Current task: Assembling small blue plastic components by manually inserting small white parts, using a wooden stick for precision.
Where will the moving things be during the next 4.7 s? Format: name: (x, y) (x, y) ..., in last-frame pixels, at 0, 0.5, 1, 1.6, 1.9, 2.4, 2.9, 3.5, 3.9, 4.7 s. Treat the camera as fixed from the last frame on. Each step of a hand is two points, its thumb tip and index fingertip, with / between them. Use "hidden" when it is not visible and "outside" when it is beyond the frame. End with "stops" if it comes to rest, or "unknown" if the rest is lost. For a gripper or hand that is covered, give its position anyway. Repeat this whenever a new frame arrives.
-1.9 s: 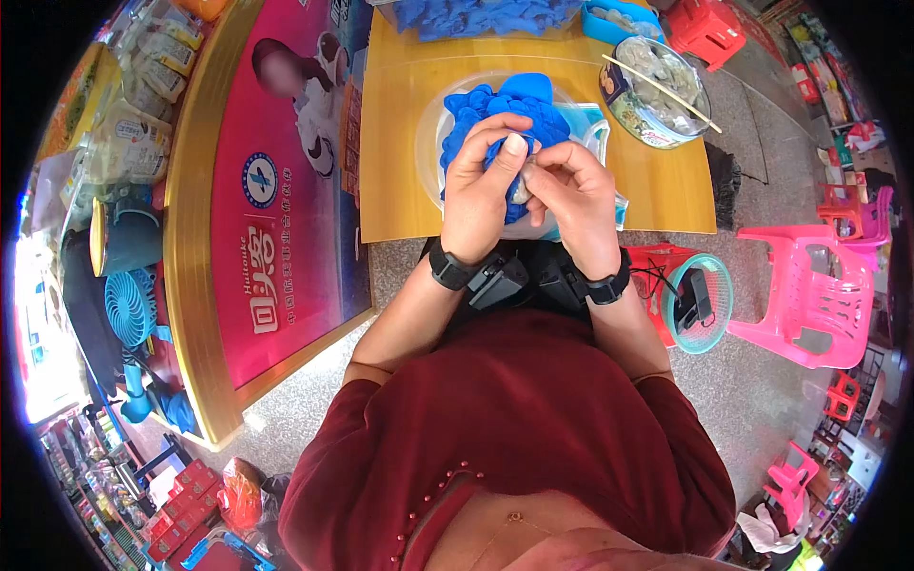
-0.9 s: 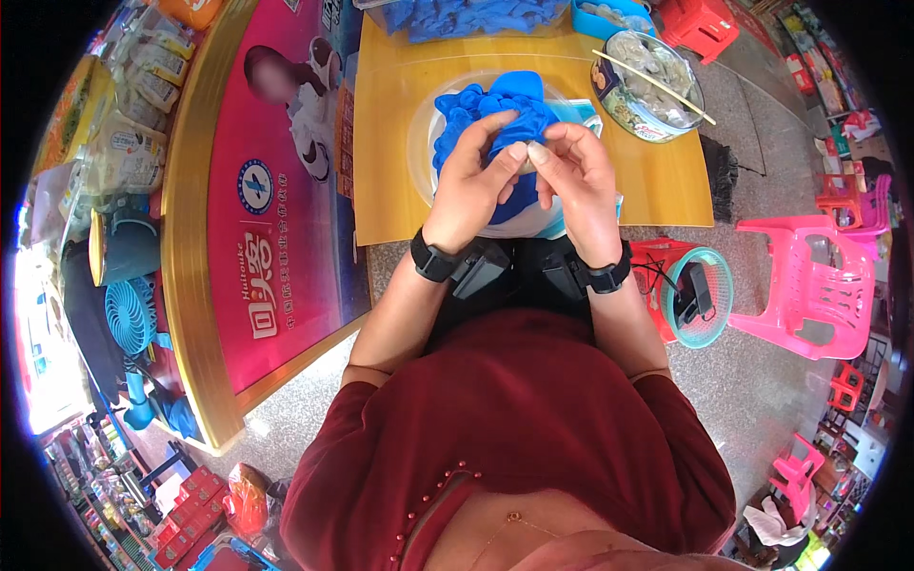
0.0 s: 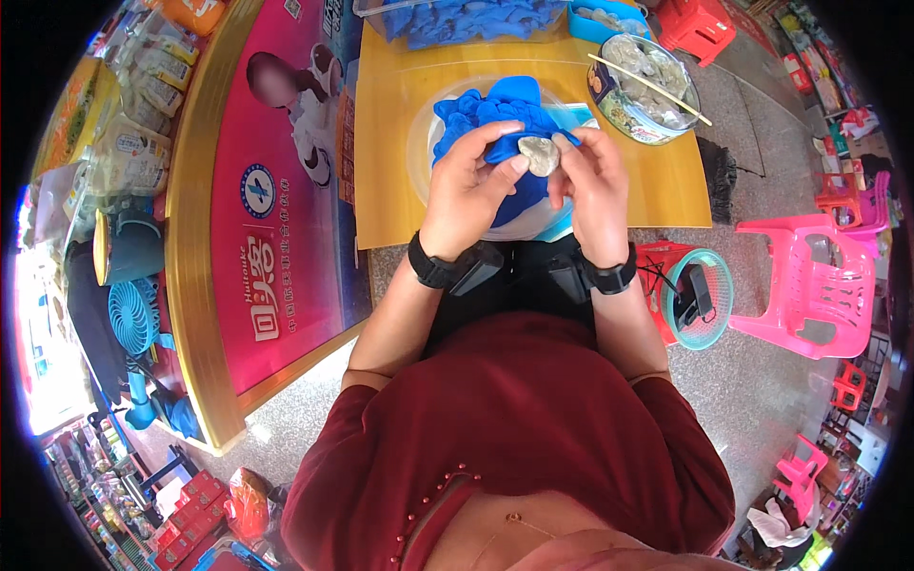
blue fabric pouch: (517, 143) (518, 188) (510, 186) (514, 194) (505, 191) (498, 168) (505, 169) (517, 141) (519, 148) (520, 138)
small whitish packet: (538, 154) (538, 171) (536, 169) (535, 175) (519, 173) (509, 179) hidden hidden hidden (513, 155)
left hand: (522, 164)/(516, 126) (511, 159)/(517, 136) (511, 157)/(512, 146) (508, 153)/(510, 145) (500, 150)/(502, 140) (472, 132)/(507, 138) (472, 136)/(513, 140) (520, 147)/(517, 130) (532, 164)/(526, 133) (509, 150)/(516, 124)
right hand: (562, 142)/(556, 147) (527, 190)/(528, 170) (524, 184)/(520, 166) (530, 191)/(528, 173) (518, 186)/(510, 169) (511, 182)/(508, 167) (509, 190)/(510, 176) (527, 169)/(531, 156) (531, 167)/(531, 170) (523, 170)/(526, 172)

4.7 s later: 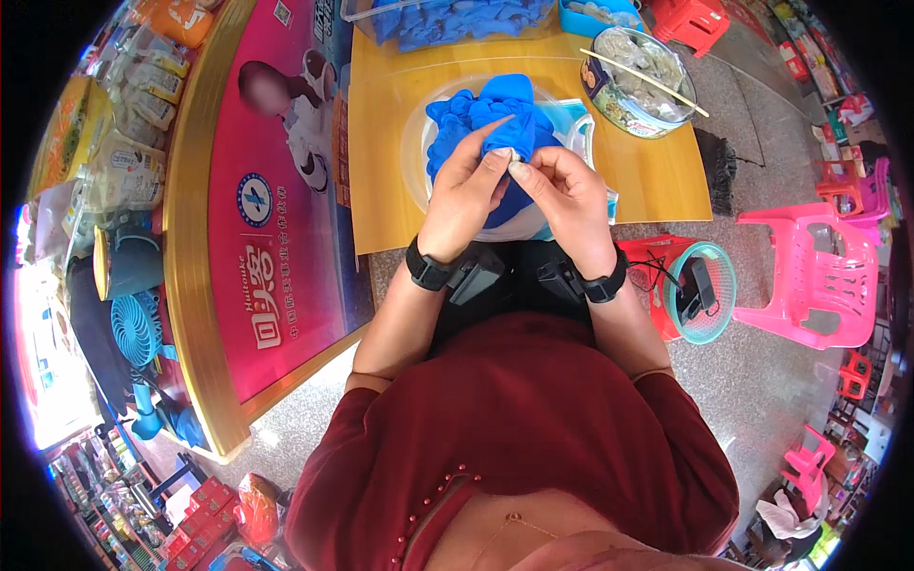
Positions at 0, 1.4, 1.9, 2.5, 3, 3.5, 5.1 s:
blue fabric pouch: (514, 137) (499, 136) (503, 148) (510, 168) (507, 172) (509, 143) (453, 118)
small whitish packet: (507, 154) hidden hidden hidden hidden hidden (468, 105)
left hand: (503, 150)/(509, 123) (510, 158)/(506, 132) (521, 165)/(514, 130) (480, 138)/(509, 138) (478, 141)/(511, 132) (519, 163)/(513, 155) (467, 131)/(461, 106)
right hand: (518, 170)/(521, 171) (514, 191)/(511, 150) (523, 198)/(517, 149) (520, 185)/(517, 152) (500, 206)/(496, 159) (527, 184)/(528, 145) (490, 124)/(486, 95)

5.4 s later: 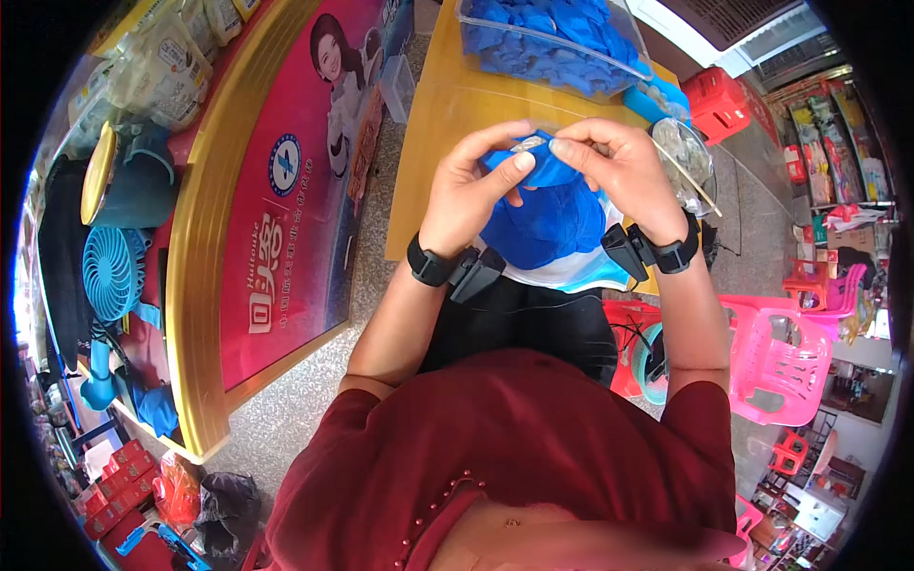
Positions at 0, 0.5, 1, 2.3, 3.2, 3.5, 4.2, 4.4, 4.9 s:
blue fabric pouch: (536, 161) (519, 139) (575, 14) (512, 10) hidden hidden hidden hidden hidden
blue fabric pouch: hidden hidden hidden hidden hidden hidden (535, 175) (544, 149) (565, 154)
left hand: (529, 165)/(527, 129) (495, 141)/(496, 133) (474, 135)/(476, 126) (408, 546)/(358, 532) outside/(192, 544) (484, 165)/(467, 125) (538, 188)/(531, 170) (524, 157)/(515, 156) (549, 178)/(535, 158)
right hand: (557, 150)/(554, 144) (509, 152)/(505, 132) (576, 10)/(573, 4) (522, 25)/(505, 14) (537, 4)/(520, 10) (550, 55)/(550, 49) (555, 182)/(556, 172) (560, 176)/(555, 163) (582, 169)/(574, 189)

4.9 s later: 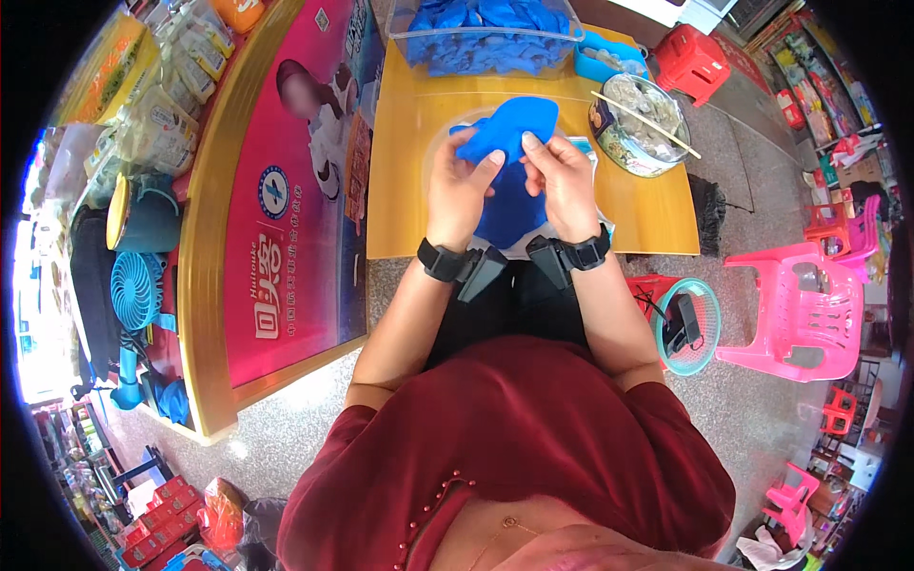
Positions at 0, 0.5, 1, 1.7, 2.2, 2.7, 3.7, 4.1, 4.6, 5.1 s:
blue fabric pouch: (510, 128) (507, 165) (519, 198) (510, 194) (513, 161) (517, 193) (495, 155) (512, 159) (499, 161) (519, 169)
left hand: (499, 155)/(487, 140) (524, 172)/(515, 147) (535, 178)/(520, 141) (511, 166)/(508, 152) (501, 169)/(494, 132) (505, 169)/(513, 145) (475, 160)/(470, 129) (500, 165)/(492, 137) (490, 165)/(473, 129) (502, 165)/(502, 147)
right hand: (528, 137)/(528, 159) (530, 153)/(533, 179) (529, 158)/(529, 180) (521, 176)/(522, 181) (519, 171)/(525, 175) (522, 174)/(526, 169) (492, 191)/(489, 195) (535, 160)/(526, 166) (523, 171)/(516, 179) (536, 156)/(530, 160)

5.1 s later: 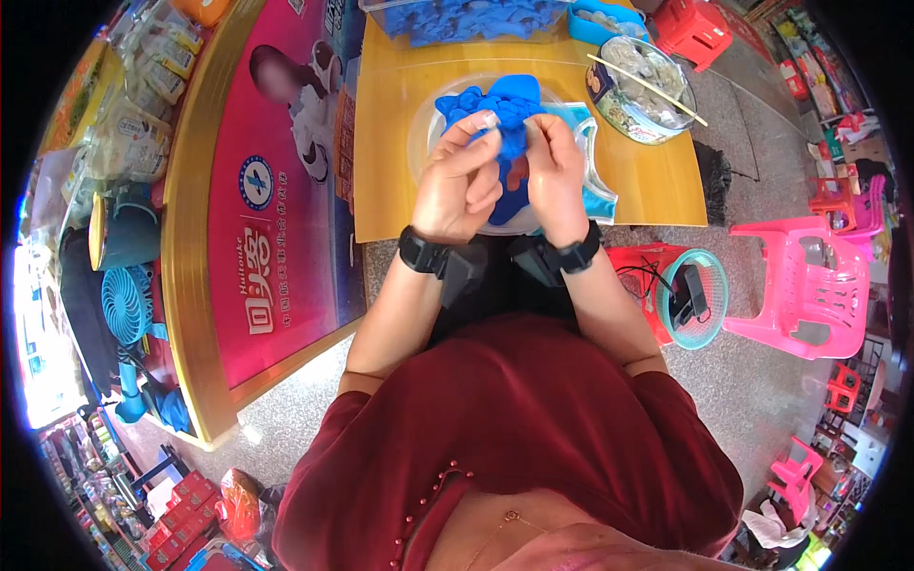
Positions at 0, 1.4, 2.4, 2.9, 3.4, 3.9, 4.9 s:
blue fabric pouch: (510, 140) (476, 146) (504, 166) (517, 124) (494, 117) (504, 129) (508, 138)
wooden stick: (648, 89) (642, 73) (549, 152) (564, 137) (527, 175) (526, 181) (519, 165)
left hand: (490, 137)/(489, 118) (476, 132)/(468, 100) (493, 134)/(497, 109) (506, 140)/(487, 113) (483, 129)/(476, 121) (484, 123)/(468, 89) (507, 131)/(515, 154)
right hand: (527, 126)/(521, 130) (657, 84)/(658, 69) (526, 172)/(520, 169) (533, 149)/(531, 153) (535, 185)/(527, 195) (532, 187)/(512, 180) (518, 168)/(518, 191)

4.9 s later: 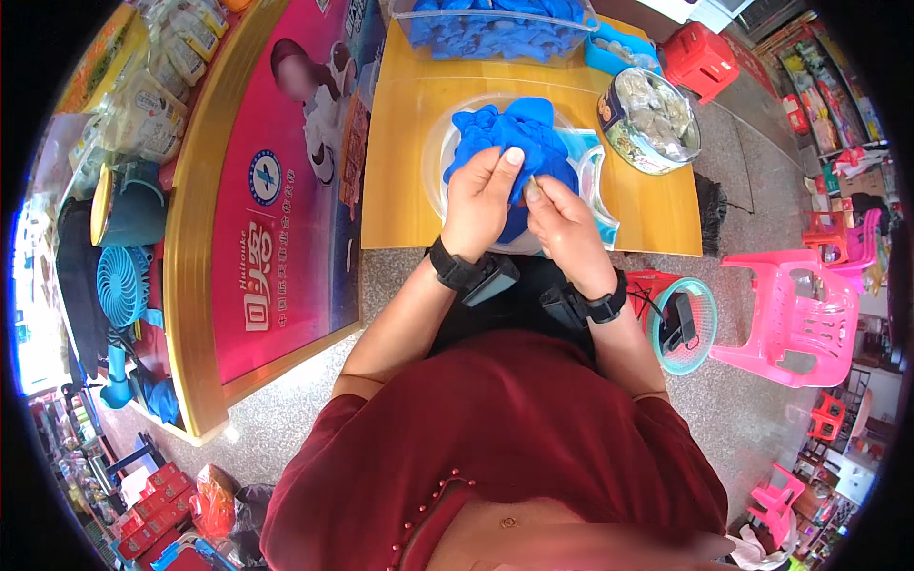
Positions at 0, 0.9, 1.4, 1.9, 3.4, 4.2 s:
blue fabric pouch: (523, 160) (509, 163) (497, 164) (502, 179) (506, 192) (514, 200)
wooden stick: (537, 188) (532, 210) (520, 210) (525, 214) (526, 216) (542, 216)
left hand: (522, 153)/(528, 176) (490, 139)/(521, 139) (477, 129)/(504, 145) (491, 133)/(502, 133) (503, 143)/(508, 137) (511, 167)/(513, 149)
right hand: (529, 190)/(527, 212) (529, 196)/(514, 217) (513, 199)/(502, 218) (519, 206)/(506, 225) (523, 213)/(514, 225) (543, 218)/(539, 236)

